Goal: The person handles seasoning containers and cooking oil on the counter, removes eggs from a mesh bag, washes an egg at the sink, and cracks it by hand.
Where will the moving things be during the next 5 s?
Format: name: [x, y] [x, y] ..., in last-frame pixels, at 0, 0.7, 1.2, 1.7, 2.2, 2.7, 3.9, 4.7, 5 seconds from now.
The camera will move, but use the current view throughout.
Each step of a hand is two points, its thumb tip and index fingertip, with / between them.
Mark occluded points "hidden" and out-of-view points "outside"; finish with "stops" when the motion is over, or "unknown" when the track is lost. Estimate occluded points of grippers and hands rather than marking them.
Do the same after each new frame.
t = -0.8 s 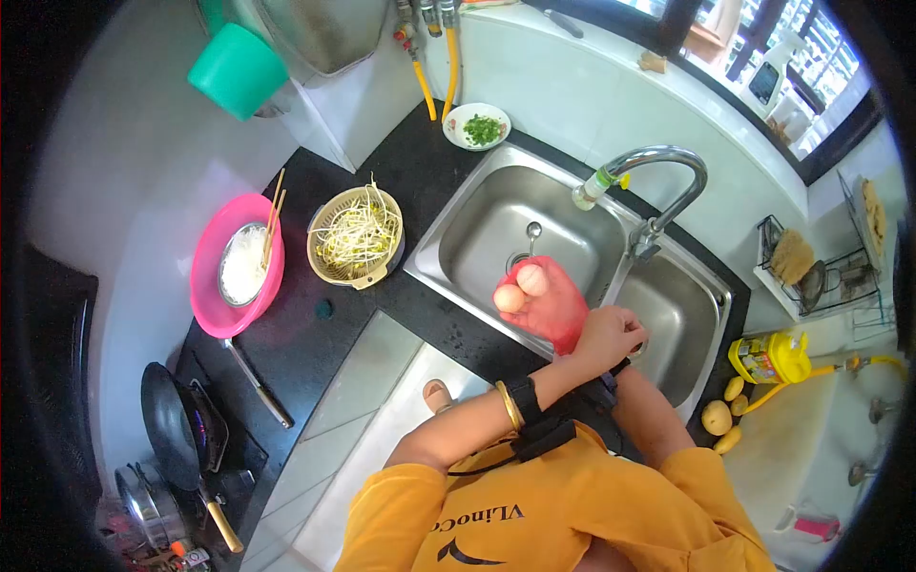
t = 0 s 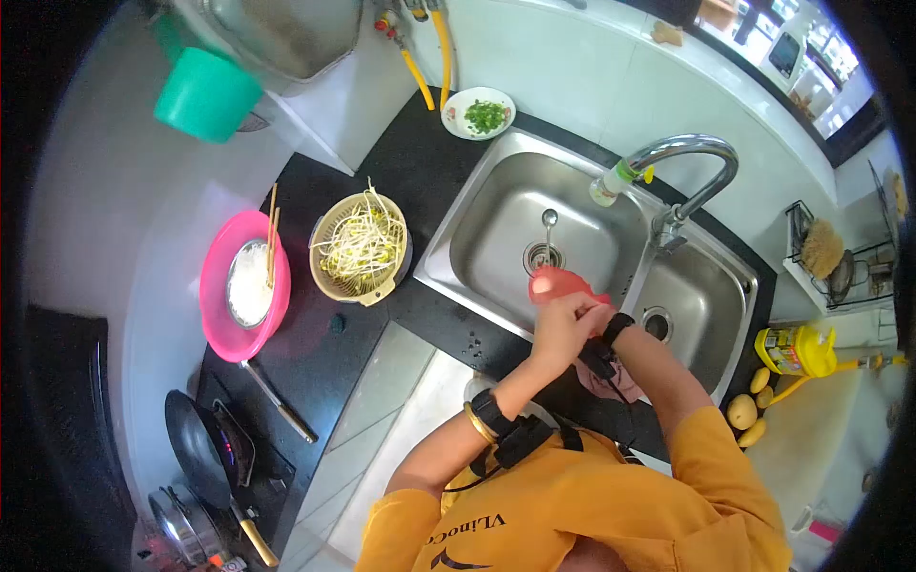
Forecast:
red mesh bag: [564, 287] [579, 292] [505, 265] [551, 335] [633, 434] [694, 543] [644, 529] [640, 510] [640, 510]
pale cream egg: [541, 285] [551, 245] [714, 339] [725, 486] outside outside outside [667, 442] [673, 311]
light brown egg: [547, 290] [563, 273] [697, 374] [700, 504] outside outside outside [623, 453] [516, 326]
left hand: [602, 306]/[597, 305] [515, 219]/[520, 228] [514, 215]/[520, 227] [570, 317]/[570, 328] [685, 472]/[682, 472] outside [665, 538]/[666, 533] [635, 429]/[645, 431] [517, 293]/[531, 300]
right hand: [558, 293]/[542, 279] [554, 241]/[543, 236] [736, 345]/[718, 316] unknown

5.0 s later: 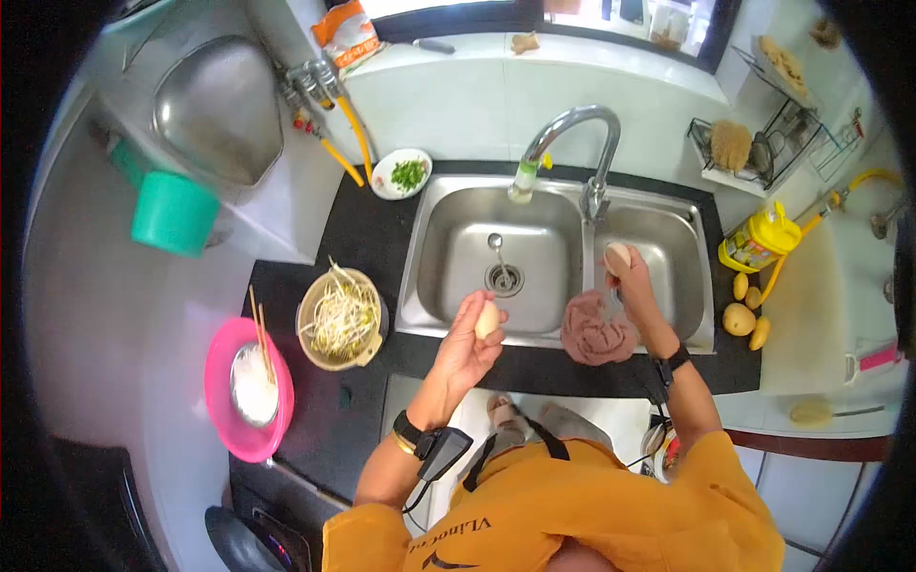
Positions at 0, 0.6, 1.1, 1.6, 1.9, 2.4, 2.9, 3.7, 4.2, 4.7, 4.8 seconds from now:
pale cream egg: [617, 257] [594, 212] [499, 206] [571, 229] [586, 219] [482, 283] [455, 315] [420, 319] [410, 331] [400, 327] [404, 318]
light brown egg: [487, 319] [519, 224] [473, 231] [509, 256] [488, 294] [450, 360] [434, 386] hidden hidden hidden hidden
left hand: [476, 292]/[491, 294] [518, 218]/[517, 209] [467, 207]/[479, 211] [519, 232]/[520, 231] [489, 287]/[484, 267] [448, 338]/[445, 329] [430, 366]/[428, 359] [421, 326]/[410, 313] [414, 334]/[399, 324] [402, 329]/[396, 323] [405, 322]/[399, 315]
right hand: [606, 253]/[606, 249] [583, 207]/[594, 199] [491, 215]/[489, 201] [567, 239]/[565, 214] [581, 230]/[575, 212] [486, 291]/[473, 274] [460, 324]/[442, 307] [424, 317]/[416, 315] [412, 326]/[408, 329] [407, 326]/[398, 331] [413, 319]/[402, 322]

